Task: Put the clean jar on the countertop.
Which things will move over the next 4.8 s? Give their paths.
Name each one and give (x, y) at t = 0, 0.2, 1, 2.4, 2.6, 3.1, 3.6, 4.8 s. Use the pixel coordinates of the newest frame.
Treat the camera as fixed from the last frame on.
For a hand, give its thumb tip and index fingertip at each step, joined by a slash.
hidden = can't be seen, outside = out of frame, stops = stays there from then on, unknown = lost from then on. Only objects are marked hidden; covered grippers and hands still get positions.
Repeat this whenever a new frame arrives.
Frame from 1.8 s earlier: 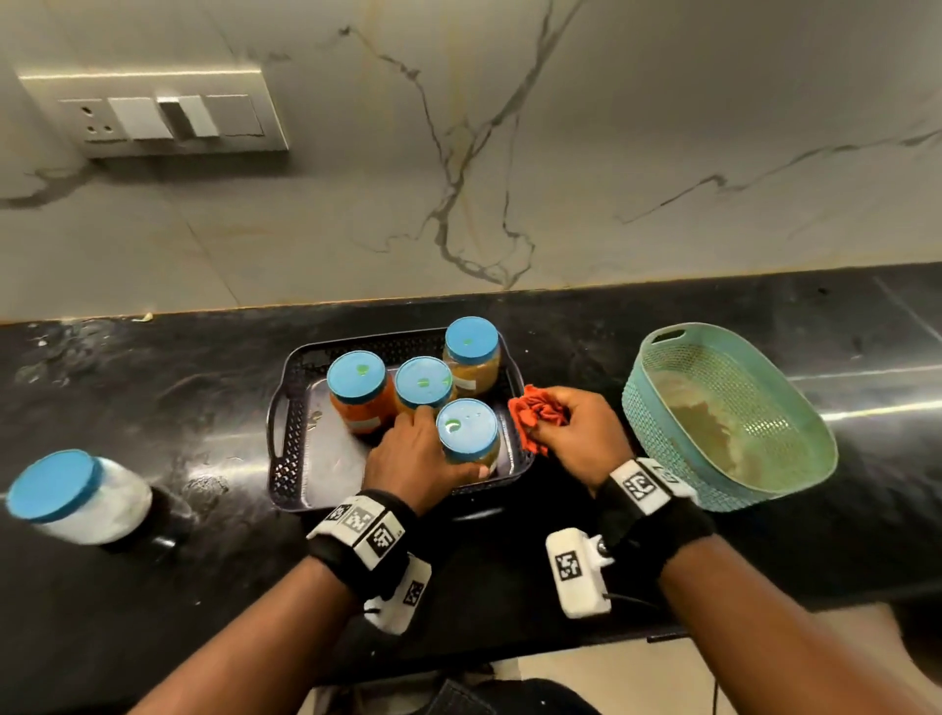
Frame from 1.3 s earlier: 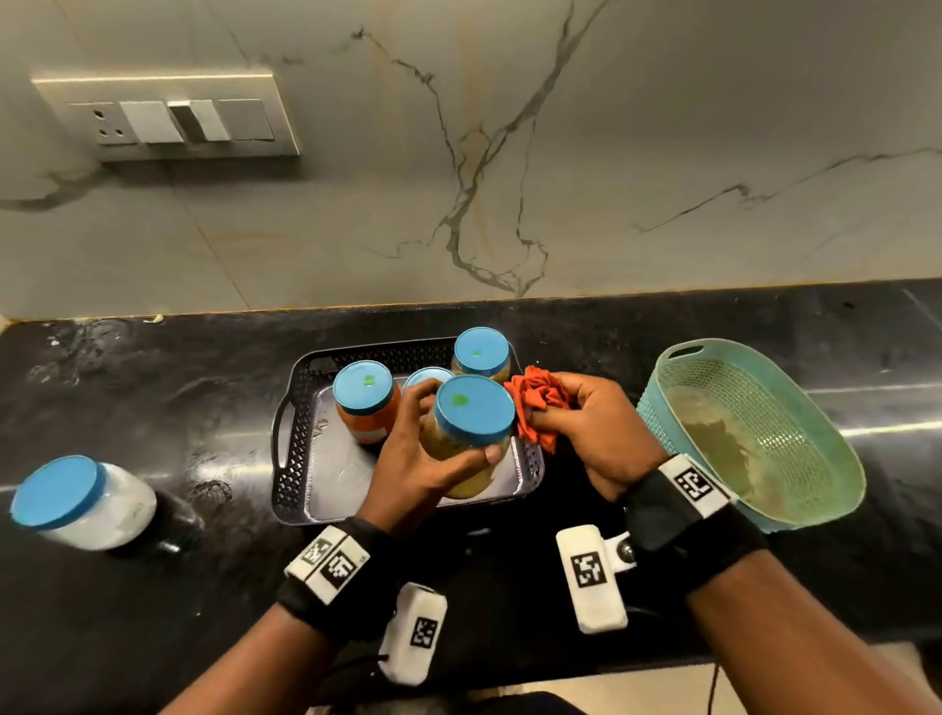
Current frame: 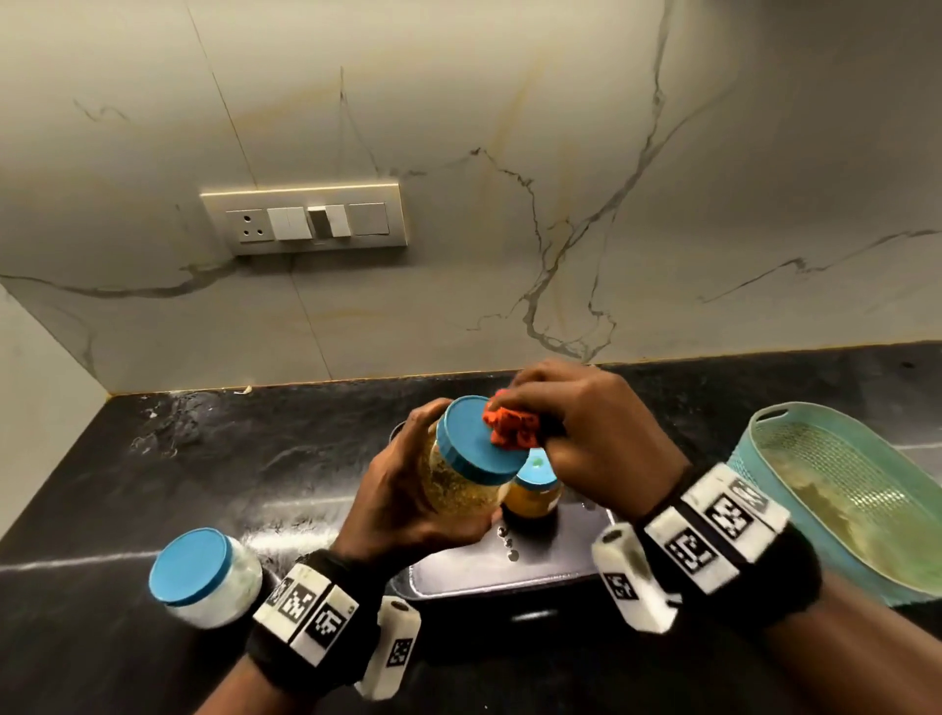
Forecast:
orange cloth: (511, 425) (445, 411) (472, 421) (513, 394) (565, 436) (544, 398) (598, 447) (549, 482)
blue-lidded jar of coriander powder: (468, 458) (450, 448) (466, 451) (472, 434) (492, 433) (534, 448) (531, 447) (509, 456)
left hand: (499, 512)/(459, 403) (488, 486)/(455, 385) (499, 496)/(469, 389) (502, 491)/(474, 376) (517, 492)/(485, 380) (553, 491)/(512, 390) (553, 501)/(512, 400) (550, 512)/(527, 409)
right hand: (515, 431)/(490, 411) (470, 425)/(430, 401) (498, 443)/(459, 411) (536, 410)/(501, 380) (577, 441)/(542, 423) (572, 401)/(530, 387) (603, 438)/(570, 429) (572, 465)/(518, 460)

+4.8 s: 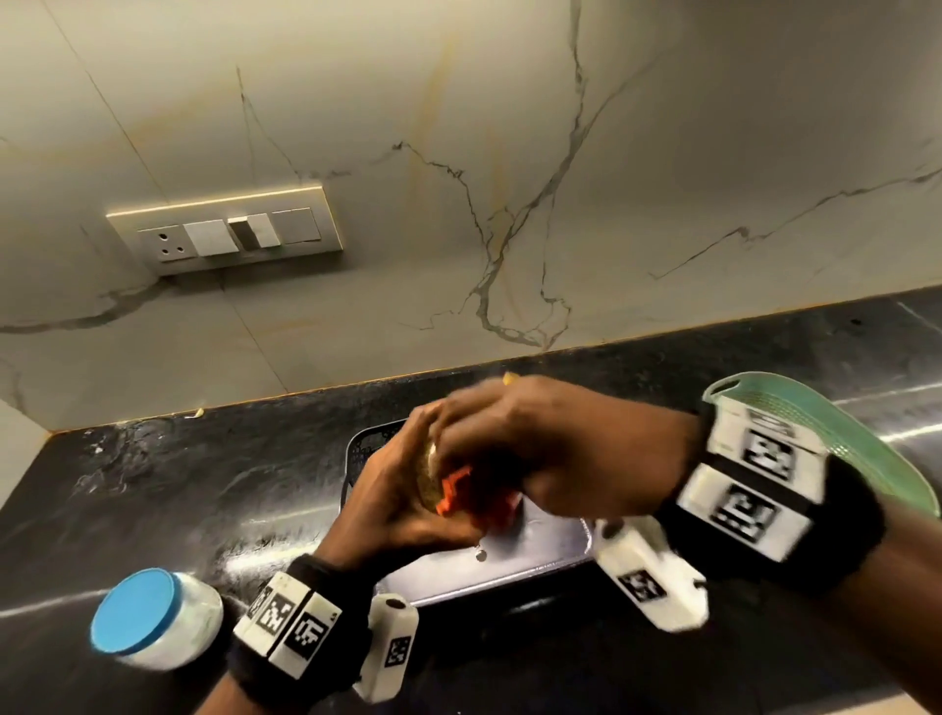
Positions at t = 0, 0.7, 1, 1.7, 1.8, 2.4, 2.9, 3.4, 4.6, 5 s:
orange cloth: (475, 495) (502, 405) (535, 448) (443, 481) (454, 452) (495, 396) (505, 438) (509, 418) (528, 379) (501, 461)
blue-lidded jar of coriander powder: (442, 469) (451, 463) (437, 447) (425, 420) (430, 428) (453, 416) (460, 401) (481, 377) (485, 370) (483, 392)
left hand: (490, 520)/(463, 415) (475, 513)/(438, 402) (472, 473)/(435, 396) (421, 415)/(453, 409) (435, 418)/(464, 397) (455, 405)/(479, 375) (450, 391)/(493, 375) (453, 377)/(491, 361) (473, 361)/(510, 347) (475, 378)/(491, 363)
right hand: (499, 475)/(441, 477) (520, 406)/(486, 397) (528, 456)/(502, 441) (457, 486)/(432, 464) (477, 442)/(445, 423) (510, 465)/(474, 379) (528, 439)/(489, 414) (530, 426)/(498, 399) (544, 385)/(523, 346) (516, 444)/(484, 427)

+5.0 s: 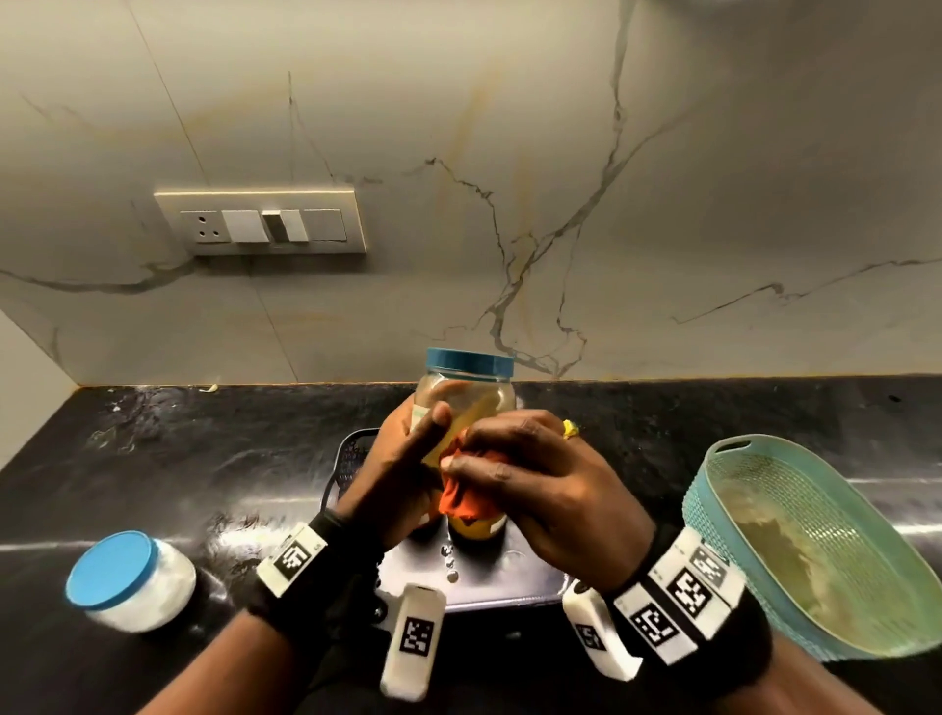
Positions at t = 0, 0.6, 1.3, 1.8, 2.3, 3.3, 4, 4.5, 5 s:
orange cloth: (467, 486) (501, 392) (464, 458) (470, 444) (492, 461) (450, 444) (469, 404) (471, 441) (501, 394)
blue-lidded jar of coriander powder: (464, 414) (462, 399) (455, 404) (443, 406) (445, 414) (418, 414) (420, 414) (443, 445) (450, 425)
left hand: (453, 400)/(481, 386) (458, 383)/(482, 369) (423, 380)/(465, 377) (444, 388)/(482, 380) (441, 395)/(481, 381) (416, 391)/(442, 374) (393, 394)/(447, 374) (448, 421)/(473, 398) (441, 407)/(478, 383)
right hand: (484, 472)/(456, 449) (512, 404)/(498, 363) (479, 463)/(451, 437) (486, 443)/(460, 422) (502, 459)/(473, 435) (456, 455)/(441, 424) (471, 418)/(461, 375) (480, 442)/(459, 423) (501, 401)/(488, 363)

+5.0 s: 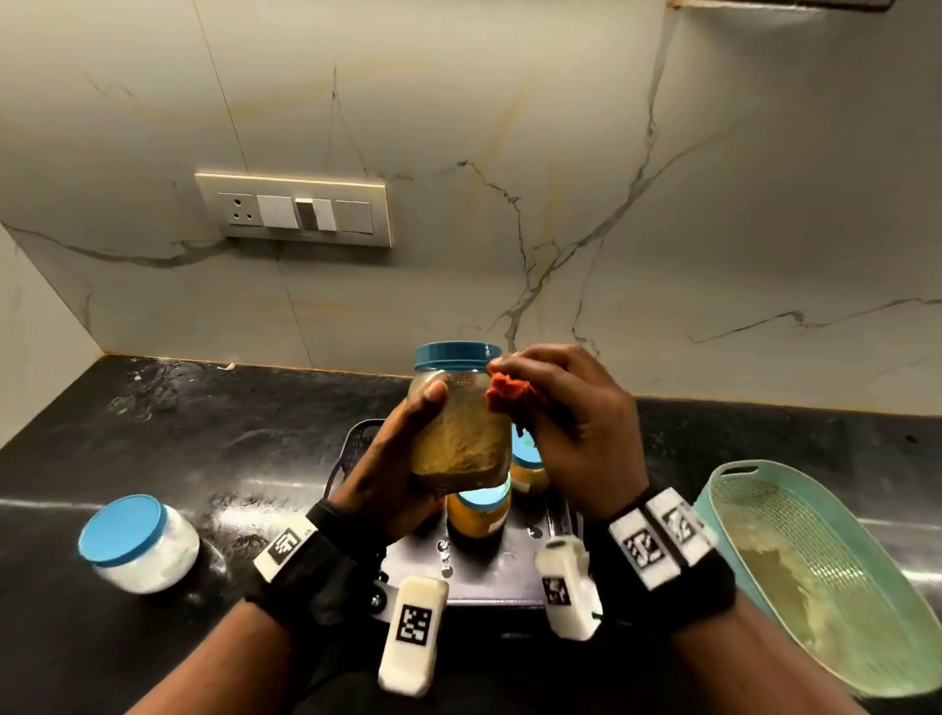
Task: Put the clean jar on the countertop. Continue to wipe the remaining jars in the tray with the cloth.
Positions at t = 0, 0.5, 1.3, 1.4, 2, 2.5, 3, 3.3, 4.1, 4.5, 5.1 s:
orange cloth: (511, 392) (492, 417) (472, 487) (502, 423) (488, 427) (357, 446) (349, 488) (349, 484) (371, 488) (486, 461) (597, 505)
blue-lidded jar of coriander powder: (459, 417) (442, 392) (462, 416) (467, 425) (405, 433) (326, 453) (249, 454) (239, 463) (210, 477) stops
blue-lidded jar of red chilli powder: (421, 494) (421, 494) (421, 494) (421, 494) (421, 494) (421, 494) (421, 494) (421, 494) (421, 494) (421, 494) (419, 475)
left hand: (453, 399)/(489, 380) (415, 371)/(474, 364) (467, 399)/(493, 394) (468, 406)/(499, 393) (387, 412)/(444, 398) (336, 409)/(361, 386) (264, 436)/(268, 395) (257, 474)/(253, 396) (188, 500)/(227, 433) (320, 455)/(296, 395) (434, 505)/(405, 449)
right hand: (510, 399)/(501, 361) (497, 429)/(482, 394) (491, 481)/(465, 458) (505, 431)/(492, 401) (480, 448)/(473, 407) (366, 455)/(361, 416) (349, 498)/(339, 470) (349, 494)/(342, 467) (392, 494)/(365, 467) (477, 470)/(471, 437) (588, 501)/(587, 459)

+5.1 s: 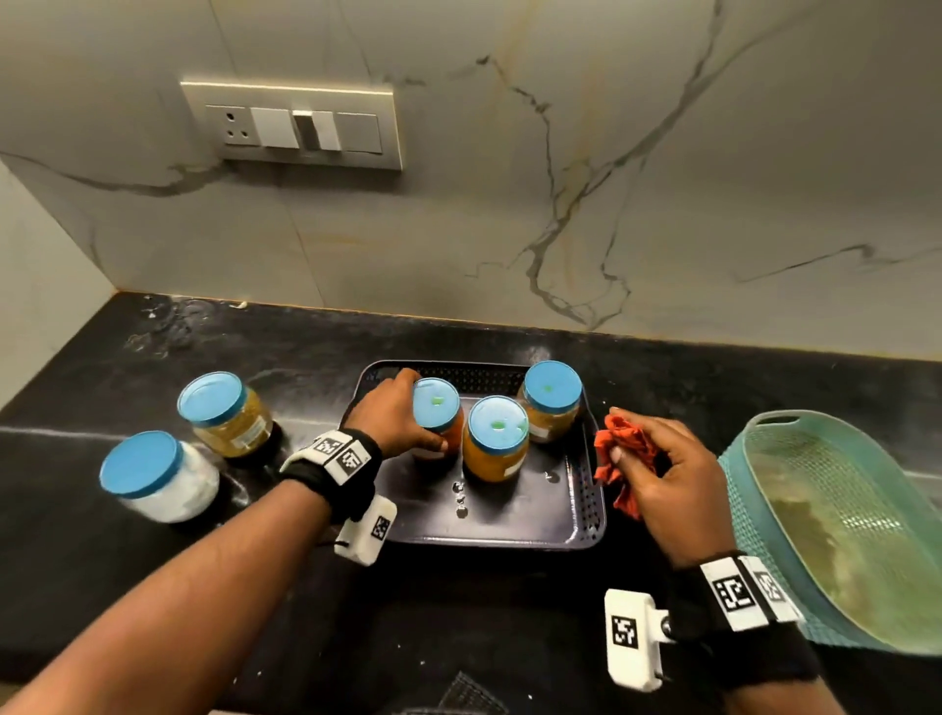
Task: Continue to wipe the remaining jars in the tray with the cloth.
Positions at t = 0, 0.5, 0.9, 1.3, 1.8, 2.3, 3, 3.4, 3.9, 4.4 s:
orange cloth: (623, 454) (535, 404) (429, 361) (363, 388) (386, 399) (418, 361) (528, 370) (391, 408) (446, 436) (464, 396)
blue-lidded jar of red chilli powder: (434, 417) (368, 378) (373, 408) (365, 373) (380, 380) (399, 398) (395, 418) (390, 420) (401, 412) (419, 422)
left hand: (449, 448)/(420, 391) (400, 411)/(363, 339) (420, 447)/(389, 363) (416, 425)/(392, 329) (426, 433)/(409, 343) (437, 443)/(429, 348) (423, 448)/(428, 369) (435, 458)/(442, 369) (441, 462)/(443, 369) (456, 472)/(452, 378)
right hand: (612, 450)/(614, 406) (523, 444)/(531, 375) (437, 388)/(423, 333) (408, 408)/(353, 358) (420, 422)/(375, 392) (443, 372)/(407, 356) (529, 383)/(507, 353) (428, 423)/(382, 395) (465, 434)/(430, 418) (483, 407)/(453, 382)

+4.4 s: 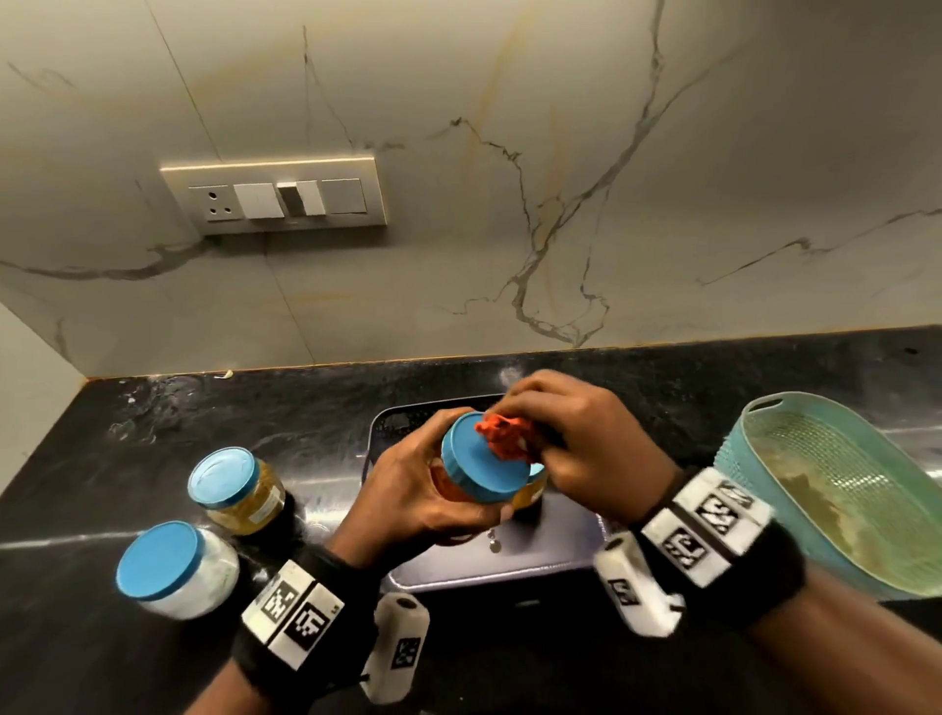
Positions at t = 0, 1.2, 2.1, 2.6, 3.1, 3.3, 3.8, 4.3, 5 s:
orange cloth: (506, 433) (503, 456) (581, 419) (531, 399) (494, 481) (523, 378) (516, 448) (540, 412) (566, 415)
blue-lidded jar of red chilli powder: (477, 466) (508, 490) (504, 464) (493, 434) (473, 418) (489, 427) (475, 401) (485, 415) (502, 382)
left hand: (514, 508)/(490, 418) (544, 521)/(520, 430) (498, 452)/(512, 417) (497, 418)/(510, 391) (480, 385)/(494, 376) (493, 389)/(514, 383) (471, 384)/(493, 372) (474, 388)/(509, 375) (481, 366)/(523, 353)
right hand: (525, 440)/(493, 422) (530, 451)/(494, 434) (568, 445)/(554, 407) (537, 425)/(514, 388) (508, 483)/(481, 471) (528, 407)/(506, 372) (541, 448)/(503, 442) (550, 418)/(524, 408) (578, 421)/(553, 404)

